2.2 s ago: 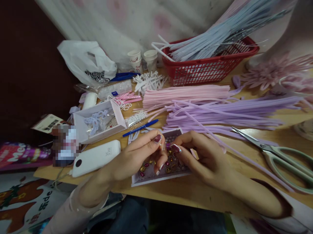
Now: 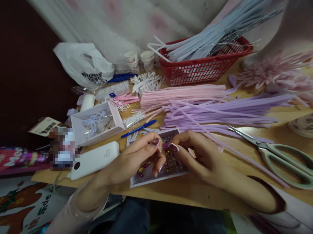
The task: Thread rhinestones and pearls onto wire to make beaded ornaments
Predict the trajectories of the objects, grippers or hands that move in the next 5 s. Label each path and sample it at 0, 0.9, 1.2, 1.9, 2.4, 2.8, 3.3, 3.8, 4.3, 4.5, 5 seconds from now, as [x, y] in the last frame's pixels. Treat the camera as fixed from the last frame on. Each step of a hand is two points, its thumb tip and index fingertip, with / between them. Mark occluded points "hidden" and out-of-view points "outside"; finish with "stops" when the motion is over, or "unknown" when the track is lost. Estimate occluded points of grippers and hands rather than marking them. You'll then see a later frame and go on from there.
thin metal wire: [167, 144] [168, 147] [166, 150] [172, 142] [175, 134] [183, 139] [177, 142] [176, 135] stops
small clear bead: [159, 144] [160, 147] [163, 146] [166, 137] [173, 132] hidden hidden hidden [162, 132] [168, 136] [171, 137]
left hand: [160, 142]/[159, 154] [161, 143]/[160, 155] [164, 139]/[163, 155] [168, 127]/[165, 143] [172, 127]/[172, 136] [186, 133]/[190, 136] [174, 133]/[179, 140] [168, 130]/[171, 140] [162, 127]/[164, 134] [166, 132]/[170, 137] [169, 134]/[175, 137]
right hand: [174, 148]/[171, 151] [174, 150]/[171, 152] [173, 153]/[168, 152] [180, 148]/[172, 146] [174, 156]/[168, 148] [174, 152]/[175, 149] [175, 158]/[172, 152] [181, 135]/[177, 146] [191, 125]/[178, 135] [190, 128]/[178, 139] [182, 131]/[179, 146]

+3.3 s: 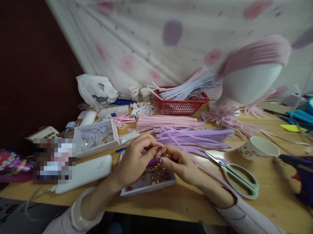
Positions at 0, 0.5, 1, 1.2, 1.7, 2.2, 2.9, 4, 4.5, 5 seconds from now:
thin metal wire: [162, 151] [161, 147] [160, 145] [162, 145] [161, 146] [161, 145] [163, 150] [166, 156] [161, 156] [158, 155]
small clear bead: hidden hidden [153, 144] [156, 147] [158, 149] [157, 149] [158, 153] [163, 161] [159, 156] [157, 155]
left hand: [160, 145]/[163, 151] [157, 143]/[158, 150] [153, 140]/[154, 145] [155, 144]/[157, 148] [157, 147]/[161, 150] [154, 147]/[158, 149] [154, 151]/[159, 154] [161, 160]/[162, 162] [156, 154]/[158, 156] [154, 153]/[157, 154]
right hand: [160, 160]/[158, 159] [164, 146]/[162, 156] [170, 140]/[163, 148] [169, 141]/[163, 150] [165, 143]/[164, 156] [168, 143]/[160, 141] [168, 140]/[166, 150] [172, 137]/[162, 145] [161, 156]/[157, 143] [157, 160]/[160, 160]

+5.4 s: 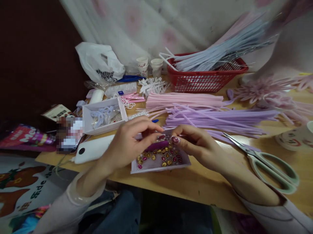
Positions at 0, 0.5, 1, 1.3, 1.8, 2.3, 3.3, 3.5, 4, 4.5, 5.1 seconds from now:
thin metal wire: [168, 136] [175, 133] [173, 136] [170, 137] [168, 139] [168, 142] [166, 143] [165, 144] [167, 140] stops
small clear bead: hidden hidden hidden hidden [155, 134] [164, 137] [164, 140] [166, 138] [163, 133] [165, 136] [168, 139]
left hand: [159, 135]/[162, 136] [150, 156]/[145, 162] [150, 155]/[151, 164] [154, 153]/[154, 157] [156, 134]/[155, 140] [166, 136]/[161, 147] [166, 137]/[162, 149] [167, 135]/[163, 148] [168, 129]/[161, 143] [168, 132]/[162, 146] [170, 133]/[164, 147]
right hand: [172, 138]/[174, 144] [178, 134]/[177, 138] [176, 137]/[175, 140] [174, 139]/[172, 143] [174, 143]/[170, 150] [173, 147]/[174, 156] [170, 147]/[169, 153] [169, 149]/[168, 150] [171, 144]/[168, 150] [170, 147]/[169, 155] [170, 147]/[169, 154]

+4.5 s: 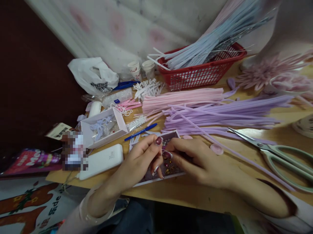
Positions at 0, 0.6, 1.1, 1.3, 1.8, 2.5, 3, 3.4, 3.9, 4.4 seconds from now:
thin metal wire: [163, 150] [164, 150] [168, 151] [165, 145] [176, 138] [166, 145] [165, 144] [165, 142] [169, 139] [163, 147]
left hand: [163, 139]/[160, 155] [165, 140]/[162, 156] [171, 144]/[162, 155] [157, 134]/[155, 152] [152, 160]/[154, 165] [148, 162]/[147, 172] [150, 167]/[151, 176] [150, 166]/[151, 175] [153, 146]/[151, 155] [156, 141]/[153, 155]
right hand: [169, 155]/[168, 164] [169, 155]/[168, 163] [168, 159]/[169, 161] [168, 152]/[171, 161] [177, 138]/[179, 154] [174, 144]/[167, 151] [173, 144]/[165, 147] [172, 141]/[165, 144] [172, 139]/[173, 144] [166, 148]/[165, 153]

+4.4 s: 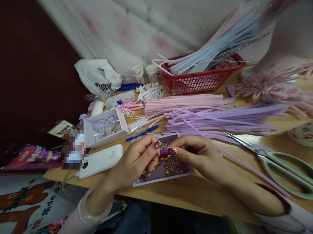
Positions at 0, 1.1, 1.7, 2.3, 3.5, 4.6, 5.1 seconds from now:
thin metal wire: [166, 148] [165, 153] [166, 152] [167, 147] [174, 146] [162, 142] [165, 150]
left hand: [159, 142]/[155, 156] [163, 143]/[160, 159] [165, 143]/[160, 160] [156, 139]/[155, 154] unknown
right hand: [169, 149]/[168, 154] [170, 158]/[175, 168] [168, 158]/[174, 168] [172, 149]/[172, 158] [174, 147]/[174, 153] [164, 146]/[163, 151] [171, 156]/[167, 160]

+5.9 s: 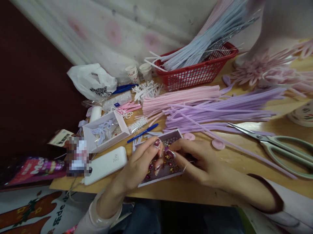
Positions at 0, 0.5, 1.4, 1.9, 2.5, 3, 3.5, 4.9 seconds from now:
thin metal wire: [165, 149] [165, 148] [168, 148] [170, 142] [172, 143] [169, 144] [169, 144] [167, 150]
left hand: [161, 142]/[159, 156] [161, 141]/[159, 158] [162, 143]/[160, 155] [154, 165]/[155, 172] [150, 167]/[153, 177] [149, 166]/[151, 175] [149, 167]/[151, 174] unknown
right hand: [173, 155]/[170, 163] [172, 155]/[169, 162] [172, 152]/[174, 161] [176, 147]/[172, 153] [176, 147]/[173, 154] [173, 146]/[173, 155] [174, 149]/[172, 157] [175, 152]/[169, 157]

